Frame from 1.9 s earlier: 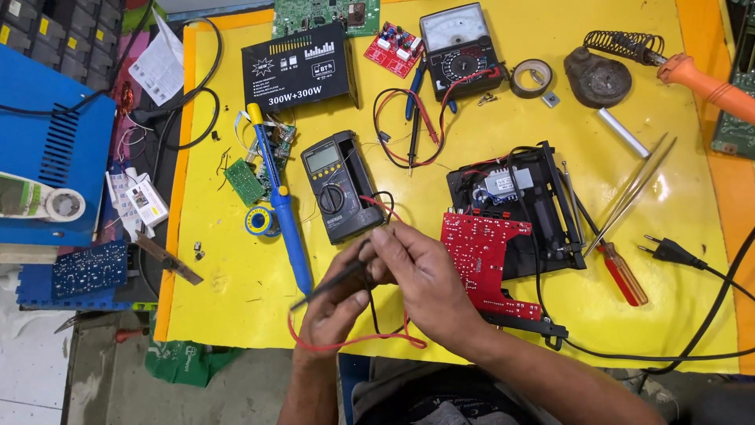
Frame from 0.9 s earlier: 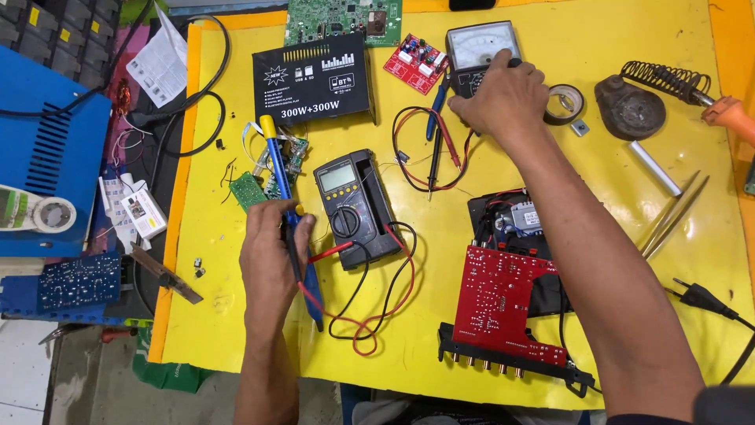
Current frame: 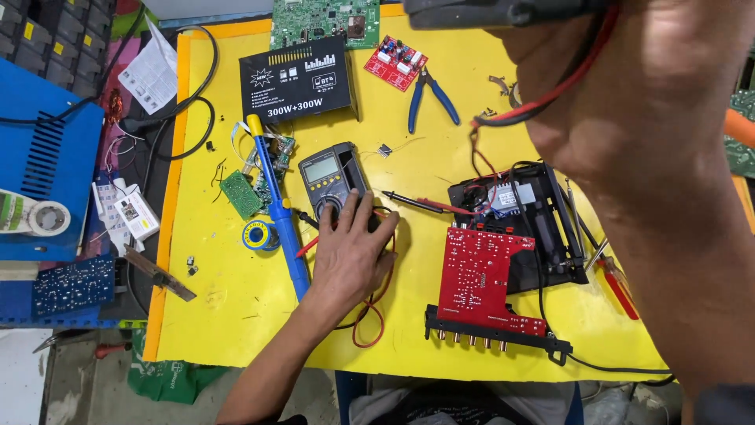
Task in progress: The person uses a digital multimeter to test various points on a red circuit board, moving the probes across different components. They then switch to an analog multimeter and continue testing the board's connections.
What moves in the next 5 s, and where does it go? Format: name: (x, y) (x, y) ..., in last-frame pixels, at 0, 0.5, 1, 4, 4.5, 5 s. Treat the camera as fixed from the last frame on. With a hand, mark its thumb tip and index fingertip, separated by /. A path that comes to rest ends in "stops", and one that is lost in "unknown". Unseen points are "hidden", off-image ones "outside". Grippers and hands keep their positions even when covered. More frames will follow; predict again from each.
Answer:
grey digital multimeter: (339, 189) (323, 206) stops
black analog multimeter: (440, 73) (404, 126) (504, 182) (407, 238) stops
red analog multimeter probe: (444, 182) (483, 291) (517, 381) hidden hidden (382, 385)
black analog multimeter probe: (430, 202) (461, 294) (495, 382) hidden hidden hidden
left hand: (392, 254)/(392, 217) (436, 288)/(408, 198) (379, 225)/(401, 232) unknown

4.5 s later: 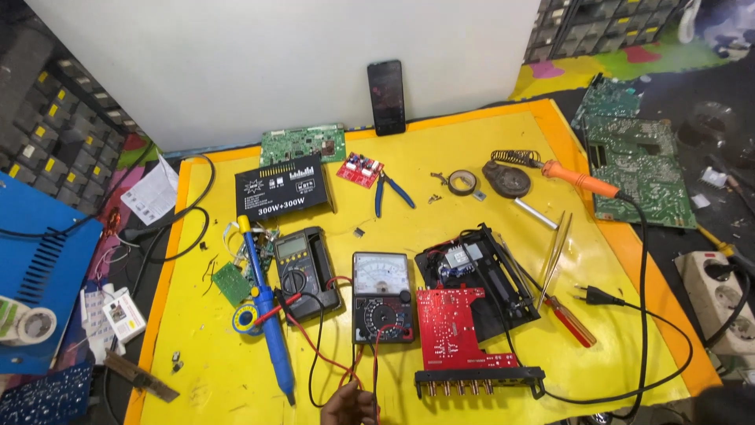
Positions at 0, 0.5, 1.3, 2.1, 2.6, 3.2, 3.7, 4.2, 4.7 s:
red analog multimeter probe: hidden outside outside outside (429, 403) (416, 380) (430, 384) outside (384, 382)
black analog multimeter probe: hidden hidden outside outside outside (557, 413) outside (520, 414) outside

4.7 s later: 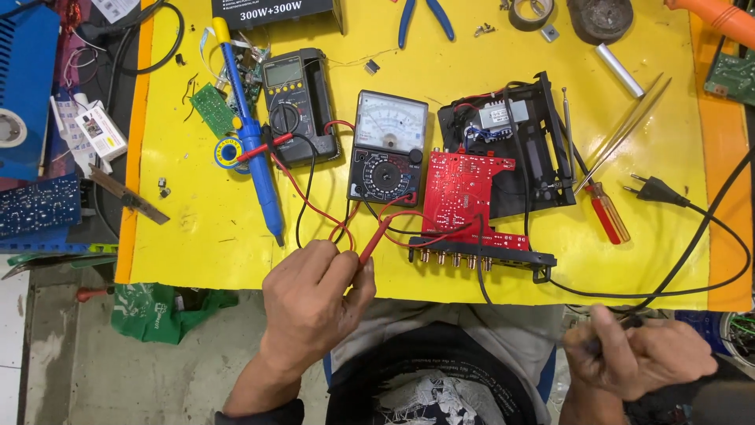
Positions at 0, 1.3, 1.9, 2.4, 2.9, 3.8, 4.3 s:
red circuit board with black connector panel: (464, 205) (464, 205) (463, 201) (475, 192) (473, 195) stops
red analog multimeter probe: (373, 243) (246, 246) (412, 216) (409, 218) (414, 214) (404, 219) (398, 221)
black analog multimeter probe: (608, 336) (631, 319) (513, 231) (517, 231) (512, 227) (496, 256) (492, 269)
left hand: (371, 258)/(349, 277) (270, 239)/(274, 227) (432, 211)/(431, 207) (436, 211)/(437, 207) (437, 211)/(441, 209) (425, 216)/(430, 213) (415, 221)/(421, 213)
right hand: (592, 318)/(595, 305) (635, 315)/(642, 279) (498, 218)/(504, 195) (502, 211)/(507, 187) (500, 216)/(510, 194) (482, 239)/(498, 225) (475, 248)/(492, 233)

